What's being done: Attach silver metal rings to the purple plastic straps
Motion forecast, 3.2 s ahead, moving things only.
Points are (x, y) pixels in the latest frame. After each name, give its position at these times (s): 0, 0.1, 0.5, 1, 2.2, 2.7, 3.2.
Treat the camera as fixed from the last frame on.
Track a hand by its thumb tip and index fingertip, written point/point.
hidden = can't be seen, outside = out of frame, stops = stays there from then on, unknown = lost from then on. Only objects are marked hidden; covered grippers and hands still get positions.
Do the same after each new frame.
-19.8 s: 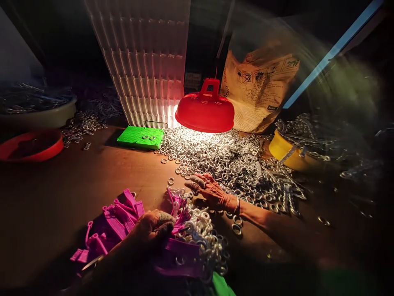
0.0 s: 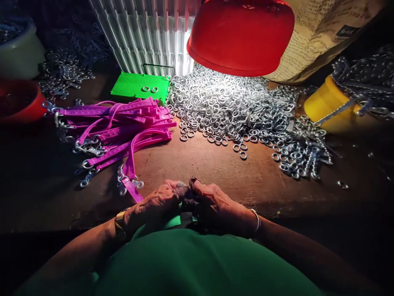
single purple plastic strap: (137, 196) (137, 193) (134, 192) (134, 190) (137, 213) (130, 202) (130, 209)
silver metal ring: hidden hidden (195, 190) (194, 185) (188, 186) (193, 194) hidden
left hand: (193, 190)/(188, 200) (194, 187)/(186, 198) (200, 188)/(193, 196) (192, 184)/(190, 192) (186, 186)/(175, 190) unknown
right hand: (191, 201)/(196, 199) (193, 199)/(197, 198) (200, 194)/(193, 195) (197, 185)/(194, 186) (190, 196)/(186, 196) (193, 197)/(190, 200) (195, 216)/(191, 207)

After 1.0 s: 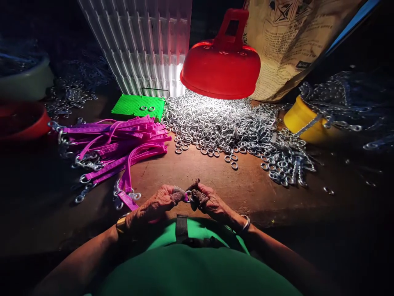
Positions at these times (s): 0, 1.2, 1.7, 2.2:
single purple plastic strap: (130, 203) (134, 225) (127, 215) (126, 222)
silver metal ring: (189, 196) (183, 196) (188, 204) hidden
left hand: (187, 194)/(185, 203) (181, 195)/(171, 201) unknown
right hand: (192, 195)/(189, 197) (185, 207)/(181, 207) (188, 207)/(186, 211) (190, 227)/(186, 218)

